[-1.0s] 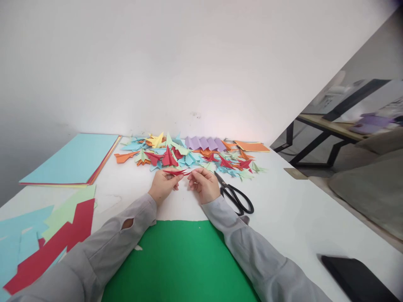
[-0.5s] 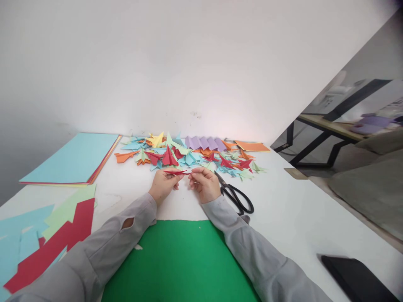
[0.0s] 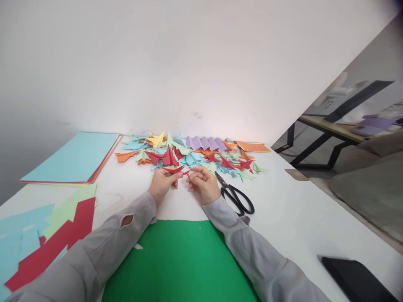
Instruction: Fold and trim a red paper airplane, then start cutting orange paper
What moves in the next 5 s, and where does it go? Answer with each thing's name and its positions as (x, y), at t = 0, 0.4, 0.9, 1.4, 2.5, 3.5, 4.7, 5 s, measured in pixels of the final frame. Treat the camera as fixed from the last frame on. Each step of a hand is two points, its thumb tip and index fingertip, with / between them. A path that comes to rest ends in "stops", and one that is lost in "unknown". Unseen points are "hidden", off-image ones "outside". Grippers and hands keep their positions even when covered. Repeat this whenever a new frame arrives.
left hand: (185, 173)/(181, 176) (189, 177)/(186, 174) (187, 175)/(184, 176) (186, 174)/(184, 175) (187, 174)/(185, 175) (183, 170)/(179, 173) (177, 171)/(174, 176) (176, 169)/(173, 176)
right hand: (190, 177)/(192, 171) (189, 173)/(189, 173) (186, 175)/(188, 178) (192, 171)/(189, 176) (186, 173)/(189, 180) (182, 180)/(185, 174) (191, 170)/(192, 171) (183, 178)/(183, 176)

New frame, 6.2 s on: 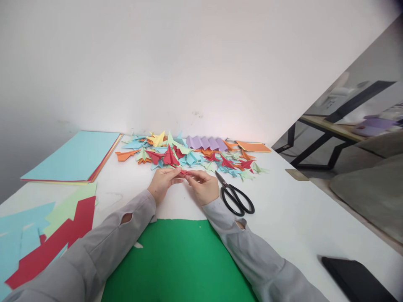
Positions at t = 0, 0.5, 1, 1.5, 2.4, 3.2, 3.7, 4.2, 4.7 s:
right hand: (185, 175)/(185, 172) (187, 175)/(184, 173) (188, 175)/(185, 179) (187, 175)/(186, 172) (186, 176)/(184, 176) (191, 169)/(192, 179) (193, 168)/(188, 178) (188, 177)/(188, 184) (189, 173)/(192, 168)

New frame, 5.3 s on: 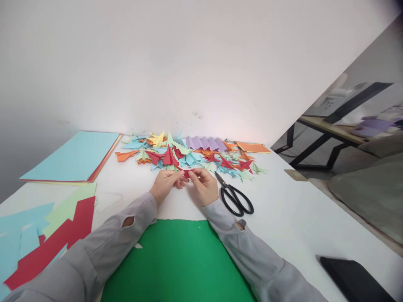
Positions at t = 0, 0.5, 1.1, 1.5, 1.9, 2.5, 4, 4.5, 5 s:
left hand: (187, 170)/(182, 184) (189, 178)/(184, 178) (181, 167)/(183, 172) (187, 175)/(185, 172) (187, 177)/(182, 176) (187, 176)/(183, 174) (184, 172)/(181, 163) (185, 174)/(182, 165) (179, 167)/(178, 167)
right hand: (190, 172)/(189, 173) (186, 174)/(187, 175) (186, 173)/(186, 178) (185, 175)/(185, 177) (189, 172)/(187, 180) (186, 174)/(188, 179) (193, 171)/(194, 172) (181, 180)/(178, 181) (179, 183)/(177, 186)

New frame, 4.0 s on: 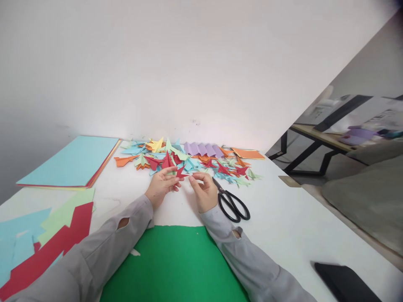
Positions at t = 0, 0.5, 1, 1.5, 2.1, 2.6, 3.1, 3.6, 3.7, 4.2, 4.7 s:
left hand: (182, 178)/(179, 169) (183, 180)/(181, 171) (178, 173)/(177, 173) (181, 177)/(181, 175) (185, 180)/(181, 174) (183, 182)/(185, 176) (183, 181)/(185, 177) stops
right hand: (191, 177)/(192, 178) (179, 185)/(177, 187) (178, 188)/(176, 191) (177, 187)/(178, 188) (187, 181)/(185, 176) (188, 182)/(183, 174) (187, 182)/(183, 177) (187, 182)/(184, 178) (187, 182)/(184, 178) (187, 182)/(183, 179) (186, 183)/(183, 184)

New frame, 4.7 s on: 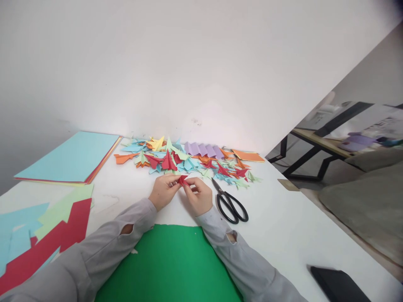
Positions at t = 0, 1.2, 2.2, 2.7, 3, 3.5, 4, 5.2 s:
black scissors: (228, 202) (223, 195) (215, 216) (206, 220) (202, 225) (203, 225) (203, 226) (205, 227)
left hand: (179, 183)/(186, 180) (177, 179)/(180, 174) (189, 183)/(191, 179) (189, 181)/(191, 176) (189, 181)/(191, 176) (192, 185)/(196, 182) stops
right hand: (186, 183)/(182, 184) (214, 190)/(211, 184) (207, 201)/(195, 200) (212, 214)/(191, 203) (194, 211)/(186, 212) (195, 207)/(187, 210) (192, 209)/(186, 212) (194, 210)/(188, 212)

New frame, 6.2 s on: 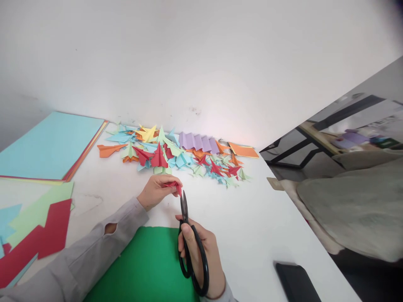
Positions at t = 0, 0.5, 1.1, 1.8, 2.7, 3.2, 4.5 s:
left hand: (181, 188)/(183, 186) (180, 187)/(183, 186) (180, 188)/(182, 186) (180, 187)/(182, 187) (180, 186)/(182, 188) (180, 187)/(183, 187) (179, 184)/(180, 176)
right hand: (182, 221)/(172, 218) (181, 222)/(173, 219) (180, 223)/(172, 220) (181, 222)/(172, 223) (180, 223)/(172, 228) (178, 222)/(174, 233) (196, 233)/(184, 210)

